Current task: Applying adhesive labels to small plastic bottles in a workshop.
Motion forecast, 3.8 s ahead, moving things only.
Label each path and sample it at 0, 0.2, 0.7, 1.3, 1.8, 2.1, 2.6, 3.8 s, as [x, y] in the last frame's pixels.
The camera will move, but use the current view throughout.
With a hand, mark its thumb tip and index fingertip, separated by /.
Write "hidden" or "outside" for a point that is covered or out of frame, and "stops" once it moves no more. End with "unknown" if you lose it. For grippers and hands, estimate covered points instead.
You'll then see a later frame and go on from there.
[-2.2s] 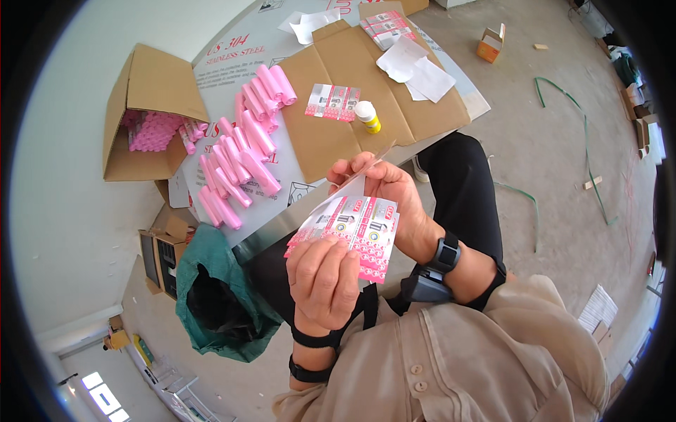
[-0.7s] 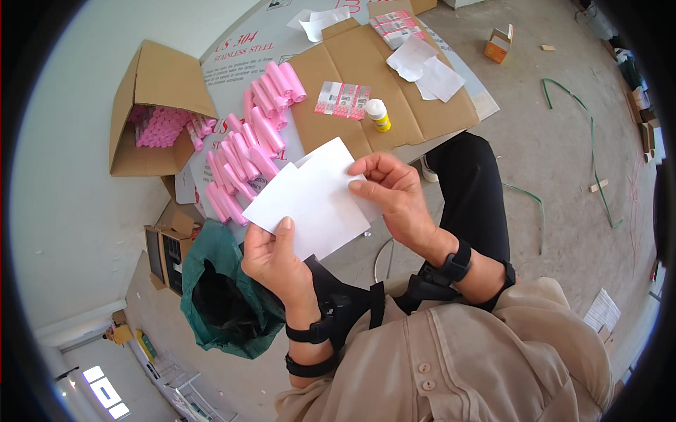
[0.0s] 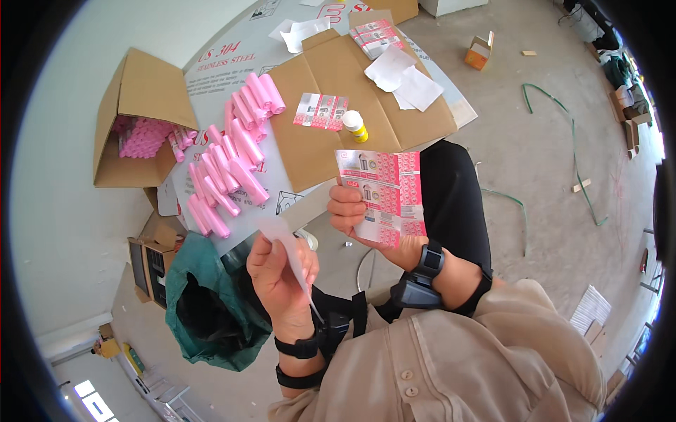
stack of pink label sheets: [382, 196] [388, 197] [390, 197] [323, 191] [319, 192] [316, 206] [313, 210] [301, 191]
pink and white label sheet: [290, 258] [312, 255] [330, 254] [347, 270] [310, 234] [241, 264] [244, 261] hidden
left hand: [268, 248]/[285, 237] [281, 238]/[290, 226] [304, 247]/[308, 228] [334, 265]/[346, 263] [294, 233]/[290, 235] [241, 240]/[252, 248] [240, 234]/[252, 250] [278, 202]/[274, 211]
right hand: [357, 178]/[359, 187] [362, 176]/[365, 188] [364, 176]/[369, 191] [347, 184]/[349, 164] [349, 190]/[350, 164] [344, 196]/[336, 180] [340, 202]/[330, 195] [326, 192]/[326, 170]

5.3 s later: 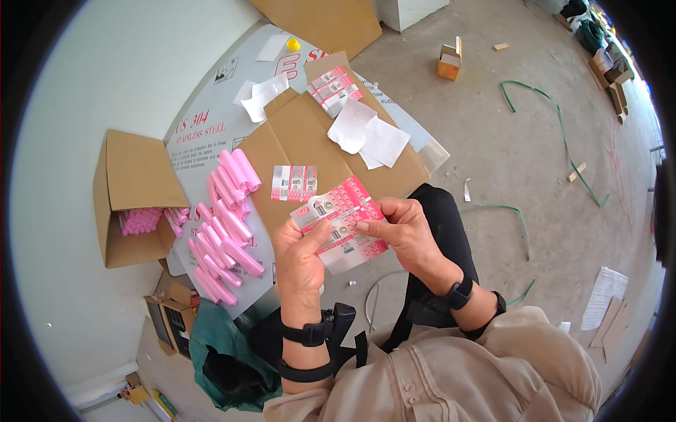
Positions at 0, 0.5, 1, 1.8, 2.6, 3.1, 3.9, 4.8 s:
stack of pink label sheets: [340, 224] [339, 195] [337, 116] [332, 148] [335, 126] [333, 126] [320, 129] [328, 135]
pink and white label sheet: hidden hidden [259, 96] [305, 102] [252, 112] [267, 108] stops
pink and white label sheet: hidden hidden hidden [271, 87] [271, 87] [273, 89] [282, 82] [306, 92]
left hand: [329, 220]/[325, 203] [309, 192]/[316, 185] [255, 124]/[255, 122] [285, 150]/[285, 142] [243, 138]/[240, 131] [258, 105]/[254, 111] [264, 104]/[259, 101] [286, 132]/[287, 127]
right hand: [358, 224]/[353, 215] [355, 193]/[353, 183] [350, 108]/[347, 103] [335, 131]/[328, 125] [348, 118]/[339, 112] [346, 120]/[338, 115] [333, 121]/[326, 119] [334, 109]/[327, 112]

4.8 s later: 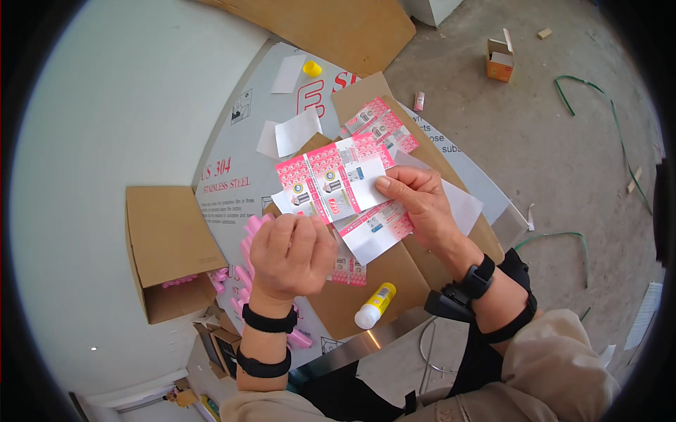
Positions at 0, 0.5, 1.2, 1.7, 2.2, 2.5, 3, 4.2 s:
stack of pink label sheets: [375, 219] [358, 187] [355, 196] [351, 192] [345, 189] [350, 186] [359, 190] [389, 161]
pink and white label sheet: [334, 181] [307, 229] [346, 219] hidden hidden hidden hidden hidden
pink and white label sheet: [298, 131] [298, 131] [298, 131] [298, 131] [298, 131] [298, 131] [296, 131] [337, 201]
left hand: [317, 228]/[316, 224] [256, 212]/[256, 203] [309, 212]/[316, 207] [324, 199]/[318, 172] [343, 198]/[330, 171] [345, 196]/[335, 173] [281, 145]/[275, 151] [300, 228]/[301, 222]
right hand: [380, 181]/[371, 183] [380, 200]/[368, 179] [369, 207]/[365, 190] [373, 209]/[375, 191] [377, 186]/[369, 179] [372, 197]/[370, 177] [373, 209]/[372, 185] [395, 177]/[399, 154]

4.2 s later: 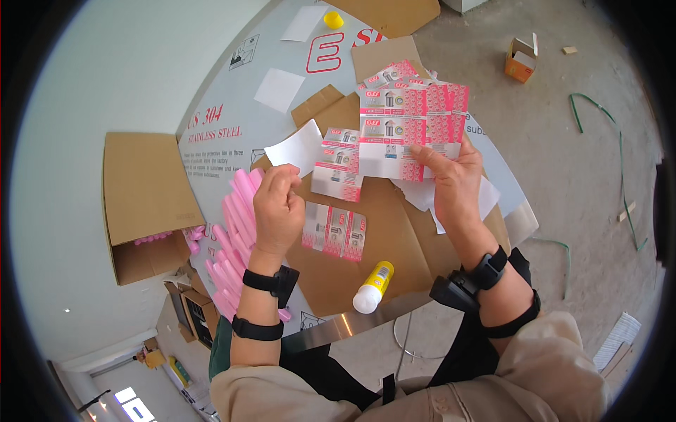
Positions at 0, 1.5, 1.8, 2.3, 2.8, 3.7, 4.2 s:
stack of pink label sheets: [410, 129] [401, 128] [379, 143] [392, 133] [391, 132] [371, 143] [375, 143]
pink and white label sheet: [339, 165] [329, 153] [345, 165] hidden hidden hidden hidden
left hand: [293, 189]/[295, 183] [310, 158]/[311, 154] [331, 163]/[327, 159] [364, 173]/[367, 178] [385, 188]/[383, 176] [338, 154]/[334, 147] [340, 157]/[337, 144]
right hand: [414, 147]/[421, 124] [407, 147]/[414, 122] [385, 163]/[392, 132] [397, 154]/[410, 132] [396, 154]/[411, 132] [384, 166]/[393, 137] [390, 161]/[400, 135]

